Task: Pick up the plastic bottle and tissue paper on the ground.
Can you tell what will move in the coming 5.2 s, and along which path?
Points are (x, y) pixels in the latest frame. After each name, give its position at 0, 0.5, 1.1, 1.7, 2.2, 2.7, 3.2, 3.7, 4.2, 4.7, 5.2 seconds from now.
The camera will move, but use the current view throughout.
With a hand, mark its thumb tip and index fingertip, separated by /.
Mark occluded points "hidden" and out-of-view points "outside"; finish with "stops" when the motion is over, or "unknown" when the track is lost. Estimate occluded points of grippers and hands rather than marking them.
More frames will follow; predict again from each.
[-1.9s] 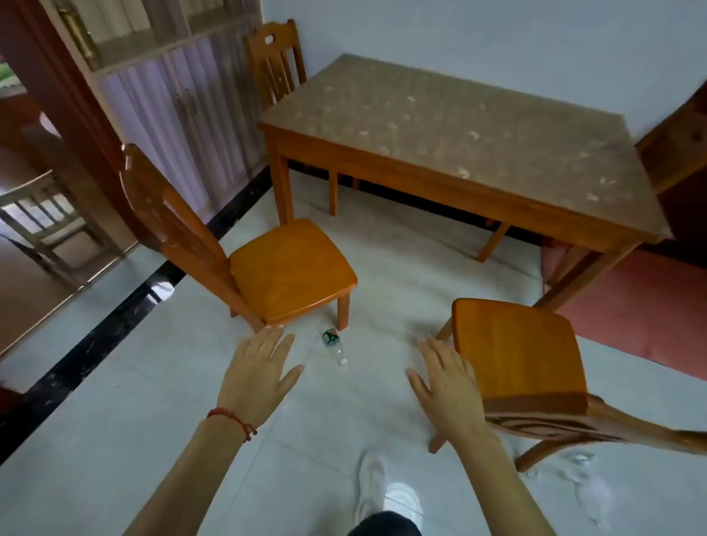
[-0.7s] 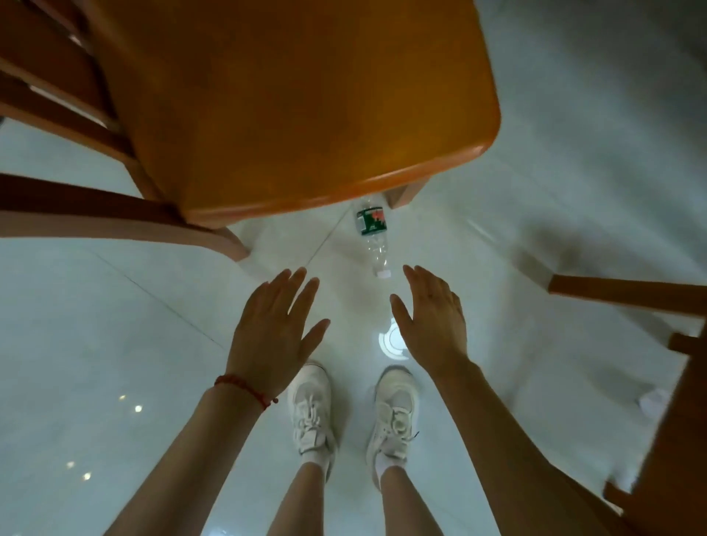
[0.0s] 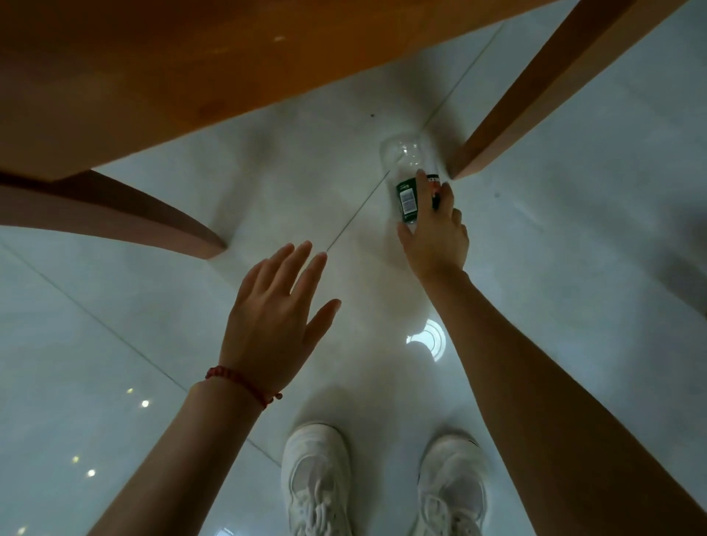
clear plastic bottle with green label: (416, 193) (469, 297) hidden hidden hidden hidden hidden outside outside outside outside
left hand: (338, 291)/(314, 259) (359, 369)/(316, 319) unknown
right hand: (400, 220)/(425, 173) (448, 330)/(499, 269) unknown

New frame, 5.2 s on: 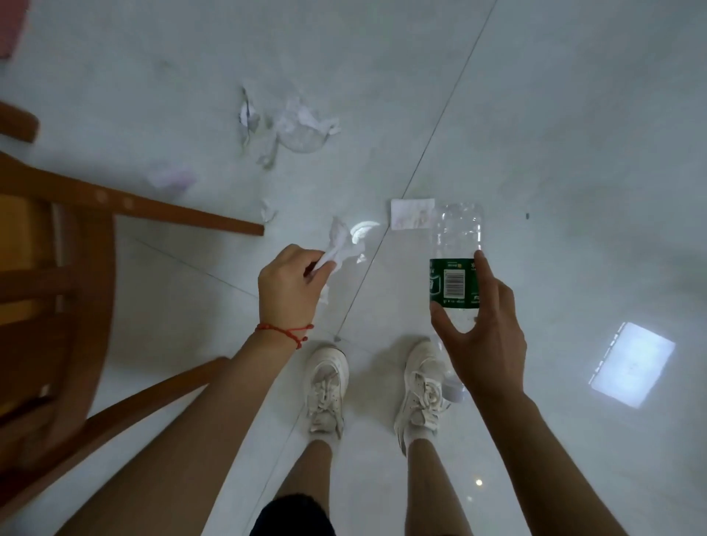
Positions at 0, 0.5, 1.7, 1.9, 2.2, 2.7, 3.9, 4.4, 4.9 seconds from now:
clear plastic bottle with green label: (455, 292) hidden hidden hidden hidden hidden hidden outside outside
crumpled white tissue: (337, 249) hidden hidden hidden hidden hidden hidden outside outside

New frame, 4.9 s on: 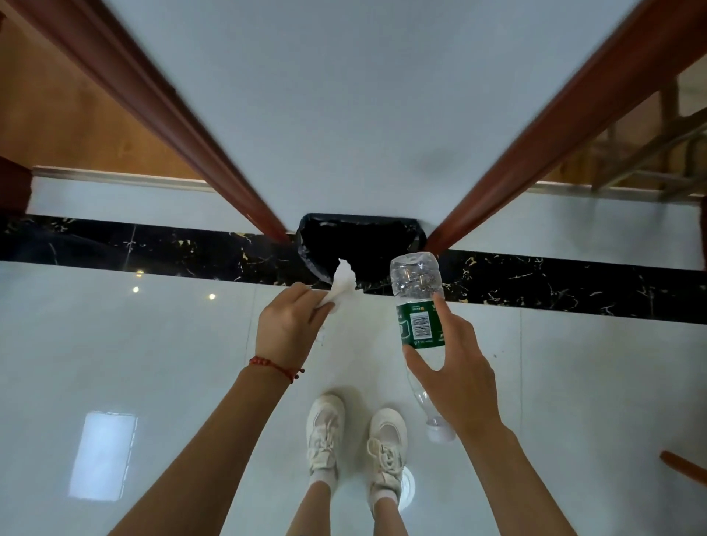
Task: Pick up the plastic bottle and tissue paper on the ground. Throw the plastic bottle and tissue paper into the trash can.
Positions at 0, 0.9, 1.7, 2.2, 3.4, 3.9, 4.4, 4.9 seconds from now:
clear plastic bottle with green label: (422, 334) (404, 297) (343, 244) (352, 247) hidden hidden hidden hidden
crumpled white tissue: (341, 285) (362, 264) hidden hidden hidden hidden hidden hidden
left hand: (331, 301)/(323, 302) (350, 260)/(339, 240) (302, 298)/(288, 282) (311, 303)/(292, 279) unknown
right hand: (404, 342)/(434, 295) (392, 308)/(415, 267) (353, 261)/(349, 220) (387, 281)/(406, 245) unknown

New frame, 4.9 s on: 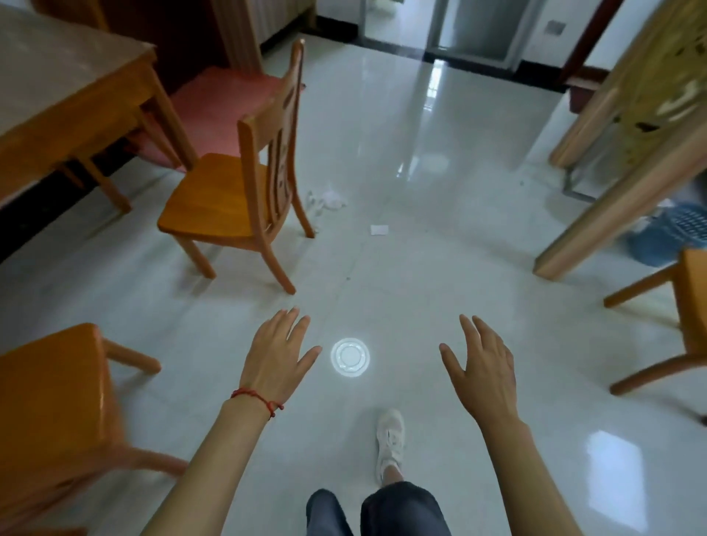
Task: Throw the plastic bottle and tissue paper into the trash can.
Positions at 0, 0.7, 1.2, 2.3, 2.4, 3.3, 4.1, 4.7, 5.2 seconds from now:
folded square white tissue: (379, 230) (379, 230) (379, 230) (379, 230) (379, 230) (378, 223) (368, 144) (344, 139) (344, 159)
left hand: (318, 345)/(298, 331) (388, 160)/(365, 174) (375, 105)/(363, 102) (362, 151)/(353, 161) (360, 164)/(351, 173) (354, 205)/(347, 211) (345, 157)/(337, 162) (325, 159)/(320, 163) (330, 185)/(322, 185)
right hand: (444, 346)/(463, 318) (467, 180)/(478, 164) (441, 102)/(450, 92) (389, 169)/(390, 167) (387, 183)/(388, 181) (383, 223)/(383, 221) (372, 146)/(372, 145) (348, 140)/(348, 140) (346, 159)/(346, 159)

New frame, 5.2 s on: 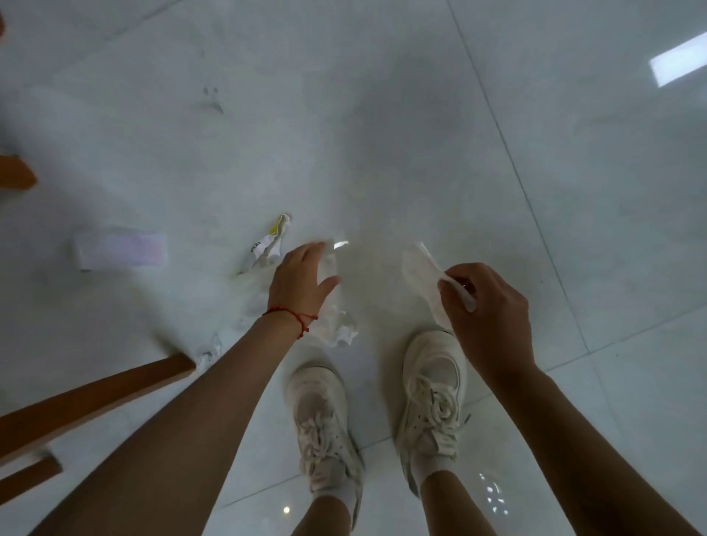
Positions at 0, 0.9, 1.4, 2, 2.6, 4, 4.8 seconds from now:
folded square white tissue: (431, 280) (460, 259) hidden hidden hidden hidden hidden
translucent plastic wrapper: (325, 304) (328, 270) hidden hidden hidden hidden hidden
left hand: (336, 272)/(320, 239) (286, 262)/(282, 262) unknown
right hand: (445, 280)/(447, 279) (484, 276)/(489, 275) unknown

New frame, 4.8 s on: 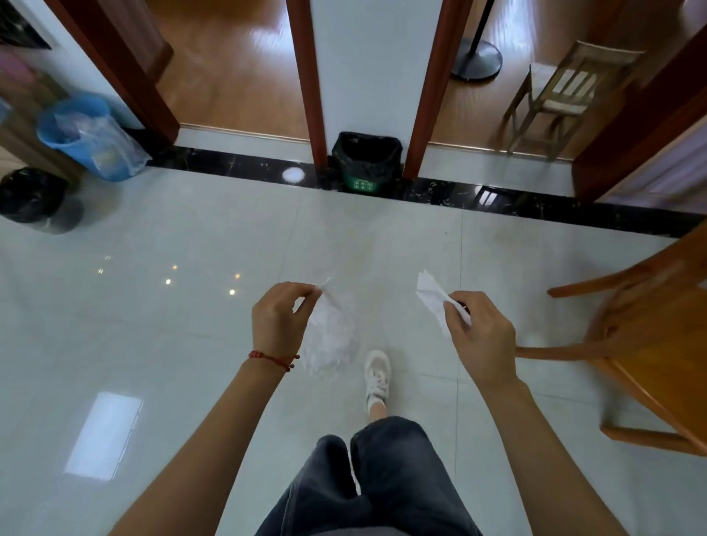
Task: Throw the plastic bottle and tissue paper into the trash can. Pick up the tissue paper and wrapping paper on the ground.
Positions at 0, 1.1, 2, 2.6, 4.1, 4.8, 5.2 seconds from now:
folded square white tissue: (435, 297) (395, 45) (396, 101) (393, 122) (381, 129) (381, 129) hidden
translucent plastic wrapper: (327, 329) (334, 67) (364, 114) (372, 128) (368, 133) (368, 133) hidden
left hand: (314, 291)/(313, 293) (328, 34)/(327, 35) (361, 89)/(360, 90) (366, 115)/(362, 116) (360, 99)/(351, 101) (391, 31)/(383, 37) (414, 22)/(404, 41)
right hand: (448, 303)/(453, 300) (402, 37)/(404, 45) (400, 95)/(401, 102) (398, 117)/(399, 122) (399, 102)/(408, 103) (441, 42)/(454, 53) (464, 65)/(485, 76)

